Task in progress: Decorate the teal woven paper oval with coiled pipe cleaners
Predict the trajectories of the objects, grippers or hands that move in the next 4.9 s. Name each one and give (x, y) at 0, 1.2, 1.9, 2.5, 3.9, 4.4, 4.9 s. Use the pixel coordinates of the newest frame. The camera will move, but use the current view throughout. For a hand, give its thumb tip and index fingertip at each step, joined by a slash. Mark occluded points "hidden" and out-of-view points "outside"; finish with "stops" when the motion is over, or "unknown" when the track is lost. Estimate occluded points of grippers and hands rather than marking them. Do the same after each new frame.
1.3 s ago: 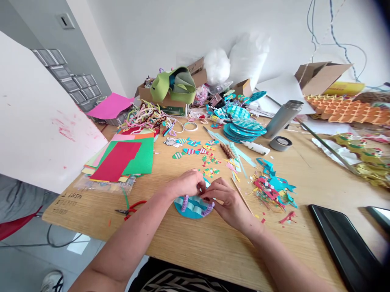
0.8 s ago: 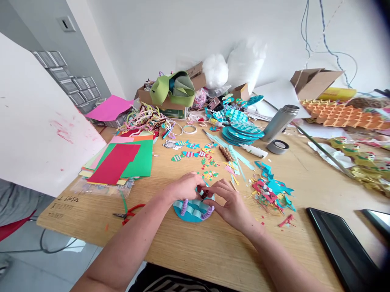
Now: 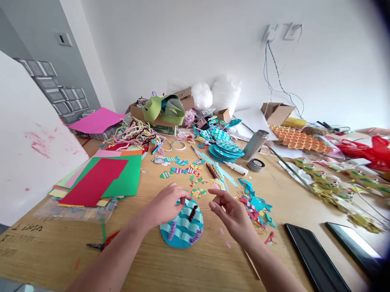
teal woven paper oval: (182, 225) (182, 222) (182, 222) (182, 222) (181, 220) (168, 202) (168, 204)
pale mint coiled pipe cleaner: hidden (220, 162) (173, 185) (169, 186) (200, 199) (181, 170) (160, 173)
left hand: (181, 203)/(193, 201) (163, 192)/(168, 182) (172, 196)/(170, 192) (168, 194)/(171, 196) (160, 243)/(166, 200) (151, 220)/(151, 192) (158, 186)/(157, 183)
right hand: (211, 202)/(208, 192) (221, 164)/(225, 169) (169, 186)/(175, 188) (164, 190)/(168, 189) (199, 200)/(202, 203) (179, 171)/(185, 174) (155, 177)/(165, 180)

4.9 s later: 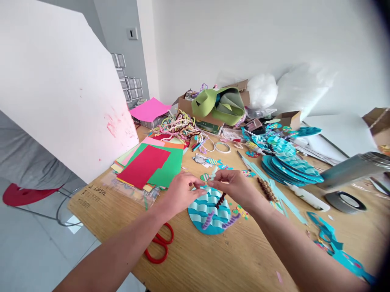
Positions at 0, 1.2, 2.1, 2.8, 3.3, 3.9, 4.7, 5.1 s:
pale mint coiled pipe cleaner: (211, 178) (200, 191) (201, 193) (200, 190) (199, 195) hidden hidden hidden
left hand: (206, 192)/(205, 188) (198, 198)/(199, 199) (198, 201)/(198, 202) (198, 200)/(196, 201) (197, 202)/(198, 199) (194, 201)/(196, 202) stops
right hand: (207, 182)/(216, 188) (237, 180)/(233, 179) (247, 181)/(240, 180) (201, 192)/(199, 180) (204, 192)/(202, 195) (201, 194)/(199, 197) stops

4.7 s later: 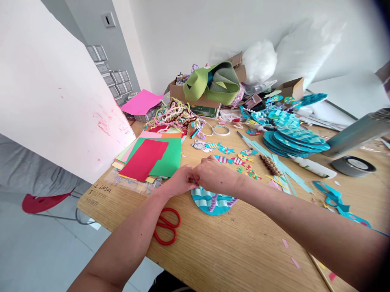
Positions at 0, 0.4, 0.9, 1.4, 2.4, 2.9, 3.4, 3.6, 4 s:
left hand: (196, 186)/(197, 185) (196, 188)/(197, 186) (197, 190)/(198, 187) (195, 187)/(197, 187) (195, 187)/(196, 187) (197, 187)/(197, 187) (196, 183)/(196, 186) (195, 180)/(200, 181) (205, 185)/(203, 179)
right hand: (200, 179)/(200, 182) (201, 180)/(199, 181) (201, 180)/(199, 182) (201, 181)/(199, 183) (201, 182)/(201, 184) (199, 181)/(200, 184) (192, 180)/(201, 181) (196, 164)/(204, 172) (206, 178)/(205, 176)

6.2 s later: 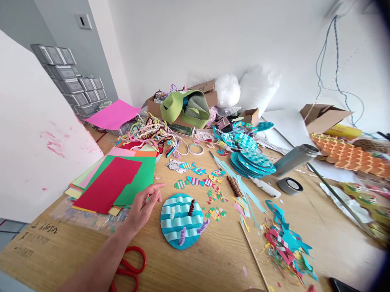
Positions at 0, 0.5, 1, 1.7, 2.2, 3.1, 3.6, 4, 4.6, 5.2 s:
dark brown coiled pipe cleaner: (232, 186) (232, 186) (233, 186) (229, 179) (207, 175) (197, 177) (201, 188) (200, 191) stops
left hand: (159, 190)/(166, 186) (159, 191)/(165, 188) (161, 191)/(166, 186) (161, 193)/(165, 186) (165, 188)/(167, 183) (204, 175)/(202, 172) (185, 190)/(190, 188) (185, 191)/(190, 192) stops

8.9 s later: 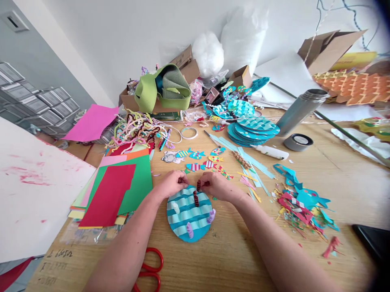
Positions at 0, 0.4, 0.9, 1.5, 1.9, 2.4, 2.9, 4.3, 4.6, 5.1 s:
tan coiled pipe cleaner: (241, 160) (241, 160) (241, 160) (241, 160) (241, 160) (241, 160) (244, 163) (191, 161) (180, 169) (177, 174)
left hand: (188, 187)/(188, 186) (187, 187)/(188, 186) (187, 186)/(188, 186) (187, 183)/(189, 183) (188, 181)/(189, 182) (188, 176)/(190, 174) (186, 171)/(188, 171) (179, 162)/(180, 159) (169, 158)/(170, 160) (165, 158)/(166, 165)
right hand: (202, 188)/(200, 192) (203, 189)/(202, 192) (205, 189)/(198, 191) (204, 189)/(199, 190) (208, 189)/(199, 190) (248, 157)/(247, 159) (245, 159)/(246, 163) (197, 164)/(195, 167) (181, 172)/(182, 174) (175, 177)/(179, 180)

